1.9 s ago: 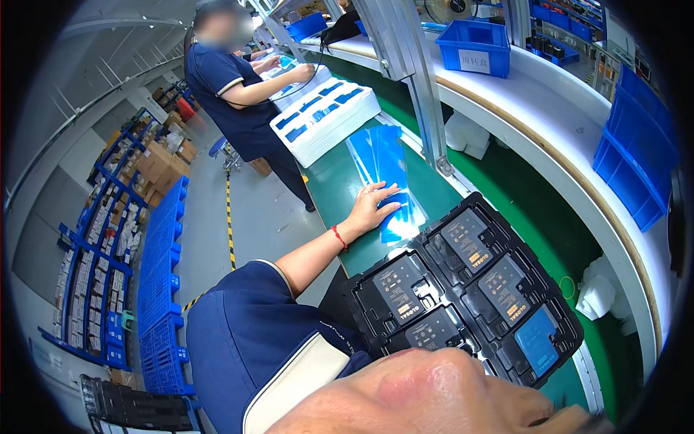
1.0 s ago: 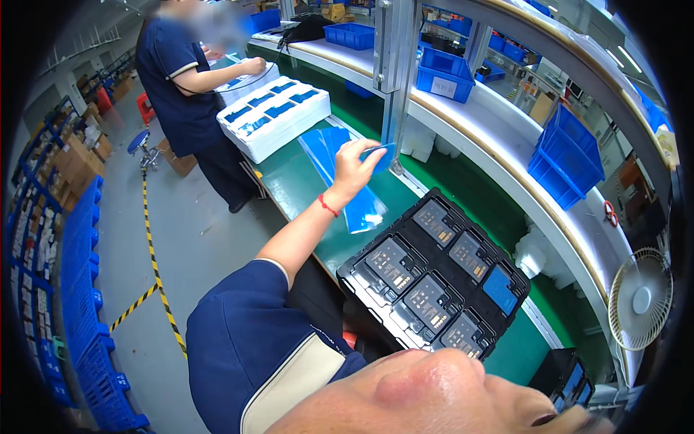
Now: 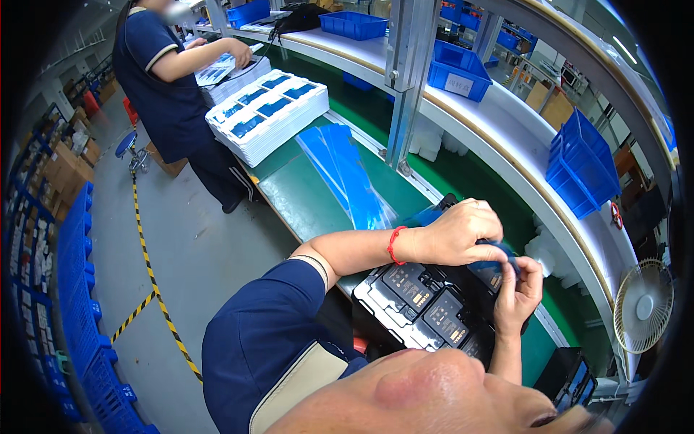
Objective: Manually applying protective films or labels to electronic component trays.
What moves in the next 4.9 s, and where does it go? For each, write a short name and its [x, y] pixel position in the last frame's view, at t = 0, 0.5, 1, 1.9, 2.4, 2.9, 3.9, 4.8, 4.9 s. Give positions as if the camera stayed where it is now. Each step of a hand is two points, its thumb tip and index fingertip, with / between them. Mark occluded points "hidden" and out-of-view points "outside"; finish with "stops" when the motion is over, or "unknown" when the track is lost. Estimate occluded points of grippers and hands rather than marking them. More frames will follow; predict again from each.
clear backing sheet with blue films: [488, 247] [472, 216] [470, 187] [477, 200] [455, 173] [456, 169] [456, 168] [489, 216] [485, 221]
blue protective film: hidden [492, 265] [531, 273] [496, 258] [489, 267] [487, 269] [483, 270] stops
left hand: [498, 261]/[492, 243] [507, 246]/[516, 202] [482, 195]/[498, 190] [485, 249]/[482, 243] [466, 176]/[484, 158] [468, 171]/[485, 150] [470, 175]/[487, 156] [483, 237]/[512, 192] [489, 238]/[511, 192]
right hand: [507, 266]/[514, 262] [489, 286]/[493, 283] [540, 293]/[545, 289] [511, 265]/[515, 262] [509, 276]/[510, 281] [504, 276]/[507, 282] [500, 280]/[502, 286] [493, 235]/[505, 220] [496, 239]/[505, 229]

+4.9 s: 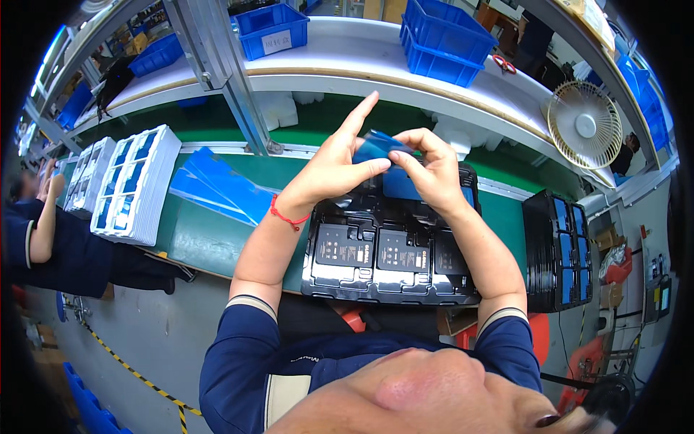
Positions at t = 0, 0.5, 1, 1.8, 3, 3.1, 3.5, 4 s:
clear backing sheet with blue films: [371, 146] [351, 130] [352, 116] [279, 107] [239, 122] [240, 122] [240, 121] [258, 112]
blue protective film: [388, 143] [402, 133] [395, 152] [377, 147] [351, 173] stops
left hand: [384, 160]/[380, 105] [369, 129]/[352, 141] [374, 145]/[372, 134] [232, 87]/[231, 74] [207, 92]/[204, 73] [208, 92]/[206, 74] [209, 91]/[204, 72] [256, 84]/[258, 67]
right hand: [394, 155]/[396, 140] [432, 137]/[429, 130] [406, 159]/[421, 115] [404, 150]/[407, 153] [375, 169]/[381, 171] [375, 168]/[381, 171] [374, 173]/[379, 175] [391, 161]/[398, 138]

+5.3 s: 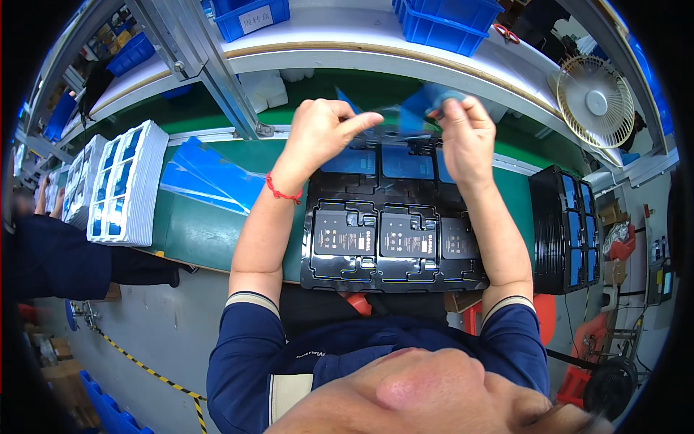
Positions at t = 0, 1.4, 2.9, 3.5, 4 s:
clear backing sheet with blue films: [363, 115] [312, 122] [316, 121] [319, 120] [357, 161]
blue protective film: [425, 106] [464, 237] [462, 238] stops
blue protective film: hidden [290, 66] [295, 64] [315, 74] [370, 120]
left hand: [374, 115]/[349, 127] [288, 78]/[286, 62] [292, 80]/[294, 67] [309, 84]/[311, 69] [379, 132]/[379, 99]
right hand: [447, 104]/[444, 101] [485, 237]/[492, 243] [479, 241]/[486, 247] [491, 213]/[510, 198] [379, 147]/[390, 129]

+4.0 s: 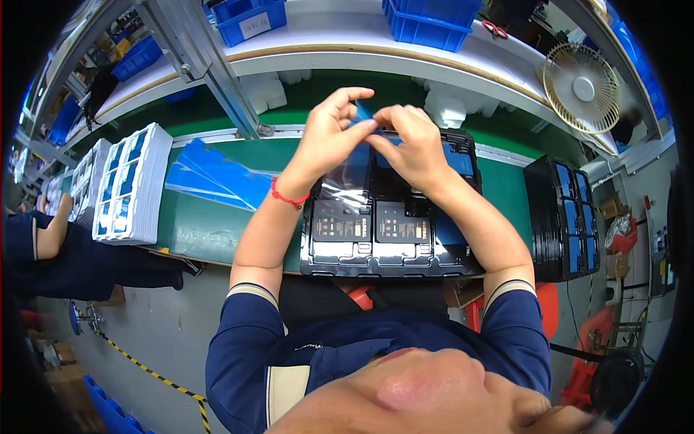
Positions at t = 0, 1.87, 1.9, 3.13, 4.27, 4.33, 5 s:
clear backing sheet with blue films: [352, 152] [335, 177] [336, 173] [308, 175] [329, 181] [342, 187] [498, 278]
blue protective film: [363, 114] [388, 122] [393, 125] [402, 221] stops
left hand: [372, 125]/[371, 94] [367, 122]/[370, 121] [360, 116]/[363, 113] [321, 84]/[327, 83] [340, 107]/[349, 88] [374, 119]/[378, 99] [327, 105]/[324, 82]
right hand: [372, 139]/[382, 121] [413, 130]/[417, 131] [421, 135]/[426, 136] [430, 220]/[440, 222] [420, 208]/[436, 171] [407, 207]/[424, 158] [536, 270]/[530, 264]

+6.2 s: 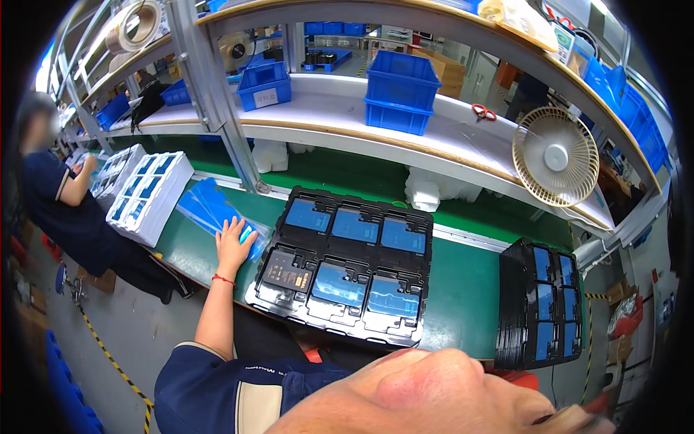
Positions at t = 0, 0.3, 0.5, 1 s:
clear backing sheet with blue films: [226, 215] [227, 221] [229, 219] [257, 163]
left hand: [256, 236]/[242, 220] [241, 229]/[229, 218] [236, 218]/[225, 213] [265, 173]/[244, 134]
right hand: [435, 370]/[434, 372] [435, 371]/[437, 374] [426, 371]/[435, 371] [391, 328]/[385, 306]

